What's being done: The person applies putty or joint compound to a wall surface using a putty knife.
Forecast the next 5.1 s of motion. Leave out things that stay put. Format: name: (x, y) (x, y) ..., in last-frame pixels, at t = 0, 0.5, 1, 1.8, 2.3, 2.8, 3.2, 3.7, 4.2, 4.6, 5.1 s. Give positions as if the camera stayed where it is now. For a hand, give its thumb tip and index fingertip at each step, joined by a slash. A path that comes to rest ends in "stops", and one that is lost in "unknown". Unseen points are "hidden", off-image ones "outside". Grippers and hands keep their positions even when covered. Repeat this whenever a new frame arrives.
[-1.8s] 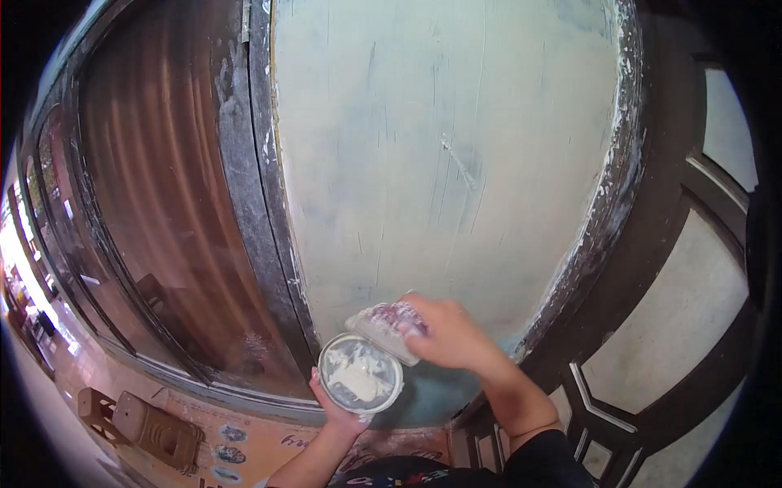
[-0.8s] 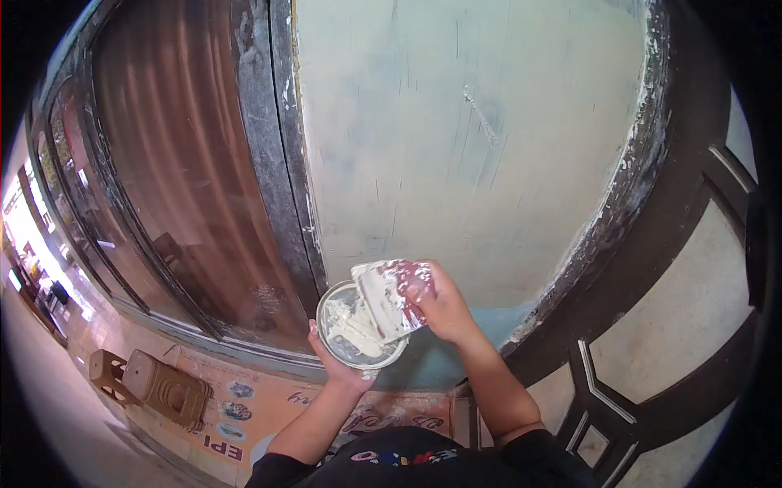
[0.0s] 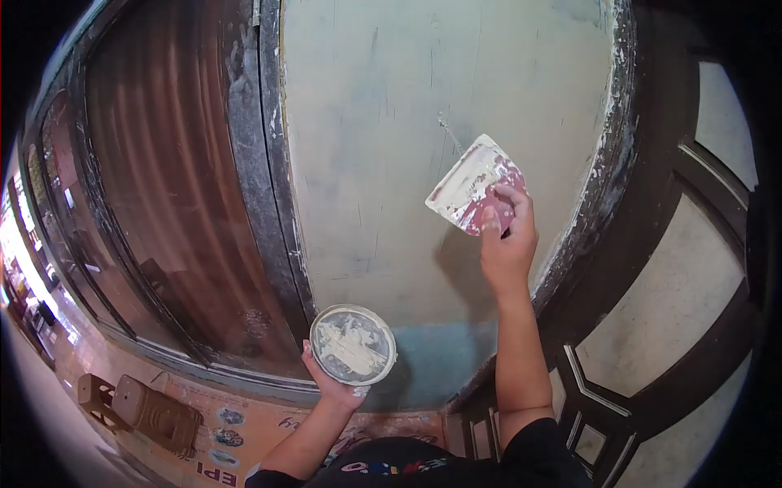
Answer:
round lid with putty: (352, 343) (337, 345) (337, 346) (323, 342) (329, 335) (347, 343) (343, 359) (343, 355) (335, 344) (323, 345) (334, 344)
red putty scraper: (477, 188) (470, 155) (478, 184) outside outside (452, 86) (416, 325) (410, 314) outside outside (410, 198)
right hand: (494, 209)/(498, 190) (475, 175)/(471, 171) (489, 208)/(486, 190) outside outside (459, 121)/(450, 105) (412, 342)/(409, 328) (421, 320)/(421, 312) outside outside (407, 226)/(398, 211)

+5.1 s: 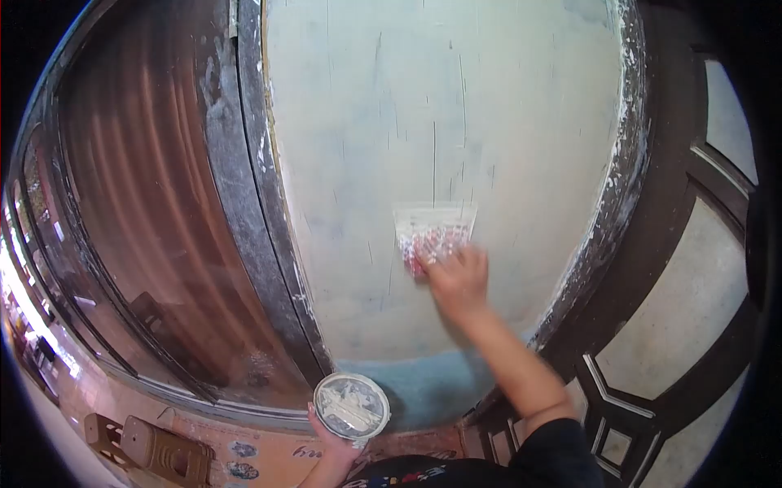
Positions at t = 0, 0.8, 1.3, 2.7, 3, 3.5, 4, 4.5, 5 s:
round lid with putty: (352, 405) (340, 410) (342, 409) (354, 418) (353, 426) (355, 431) (355, 414) (365, 410) (346, 406)
red putty scraper: (435, 237) (444, 318) (512, 1) (421, 287) (416, 354) (440, 350) (439, 356) (418, 372) (441, 381)
left hand: (307, 404)/(339, 385) (295, 409)/(329, 388) (297, 413)/(329, 389) (309, 416)/(344, 395) (306, 424)/(343, 404) (308, 429)/(343, 409) (300, 416)/(340, 391) (307, 414)/(346, 386) (294, 414)/(330, 382)
right hand: (432, 271)/(421, 254) (457, 323)/(453, 312) (532, 18)/(529, 4) (428, 314)/(416, 299) (420, 376)/(411, 363) (454, 351)/(458, 332) (456, 355)/(466, 328) (434, 382)/(443, 362) (457, 382)/(455, 368)

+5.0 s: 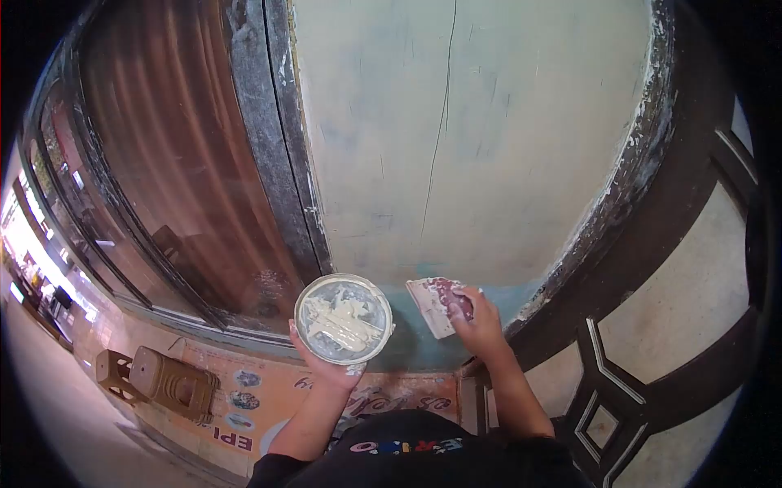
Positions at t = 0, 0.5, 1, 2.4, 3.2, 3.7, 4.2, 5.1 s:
round lid with putty: (343, 318) (345, 321) (347, 323) (341, 338) (331, 351) (354, 320) (357, 299) (363, 302)
red putty scraper: (440, 304) (467, 287) (519, 99) (458, 154) (427, 307) (418, 271) (417, 299) (440, 233)
right hand: (455, 308)/(455, 293) (482, 290)/(479, 278) (553, 103)/(552, 88) (459, 187)/(447, 167) (431, 316)/(431, 303) (426, 282)/(430, 267) (429, 316)/(420, 298) (465, 253)/(454, 234)

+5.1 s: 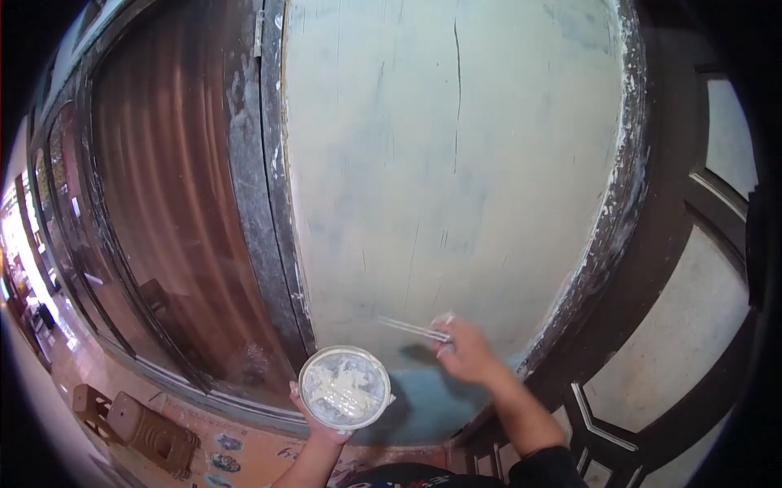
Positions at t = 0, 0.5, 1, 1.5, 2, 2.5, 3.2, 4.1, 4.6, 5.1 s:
round lid with putty: (345, 388) (338, 387) (352, 382) (351, 416) (328, 441) (332, 440) hidden (347, 430) (340, 446) (329, 452)
red putty scraper: (418, 328) (451, 202) (473, 69) (426, 336) (405, 404) (530, 55) outside (445, 166) (409, 350) (401, 394)
left hand: (289, 384)/(336, 358) (286, 388)/(324, 364) (303, 372)/(345, 357) (303, 405)/(344, 392) (282, 433)/(322, 418) (285, 434)/(324, 416) unknown
right hand: (441, 346)/(431, 329) outside (489, 104)/(478, 80) (425, 357)/(420, 340) (420, 407)/(419, 399) (551, 103)/(552, 75) outside (455, 198)/(441, 176) (409, 366)/(404, 355) (407, 410)/(404, 396)

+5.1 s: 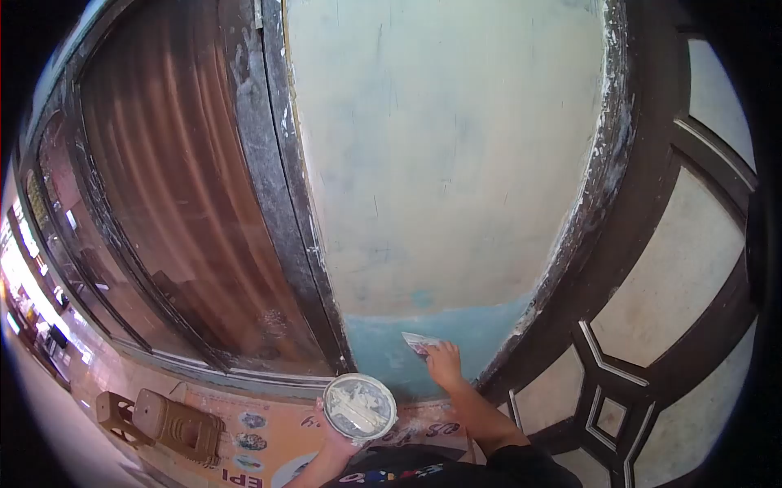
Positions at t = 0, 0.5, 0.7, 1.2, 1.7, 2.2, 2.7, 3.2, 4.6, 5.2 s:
round lid with putty: (359, 406) (356, 403) (352, 402) (351, 403) (351, 404) (338, 389) (340, 391) (342, 391) (407, 357) (355, 365)
red putty scraper: (420, 344) (408, 335) (400, 326) (420, 308) (420, 317) (426, 328) (420, 325) (422, 340) (424, 345) (438, 327)
right hand: (428, 359)/(424, 346) (427, 333)/(420, 321) (421, 340)/(411, 323) (425, 311)/(420, 319) (425, 320)/(420, 330) (430, 329)/(425, 336) (427, 327)/(422, 338) (428, 344)/(424, 349) (437, 329)/(436, 332) (438, 333)/(436, 329)

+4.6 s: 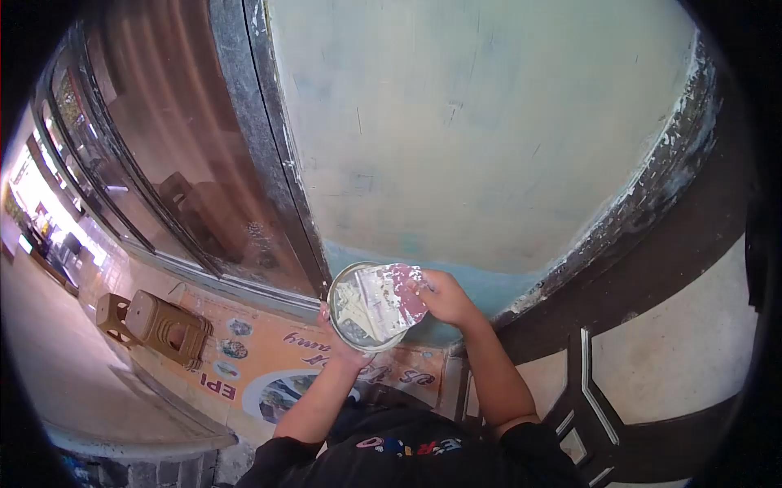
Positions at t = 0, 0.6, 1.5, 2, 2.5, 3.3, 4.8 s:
round lid with putty: (367, 307) (316, 299) (308, 310) (305, 323) (304, 327) (365, 351) (418, 352)
red putty scraper: (392, 299) (423, 278) (402, 276) (386, 272) (415, 274) (450, 295) (473, 303)
left hand: (317, 302)/(359, 280) (270, 291)/(309, 277) (267, 290)/(309, 286) (262, 305)/(307, 298) (261, 308)/(307, 302) (317, 330)/(362, 323) (377, 335)/(414, 327)
right hand: (411, 284)/(412, 287) (420, 286)/(422, 279) (405, 280)/(407, 277) (389, 276)/(392, 271) (419, 277)/(423, 274) (453, 298)/(450, 298) (478, 316)/(480, 311)

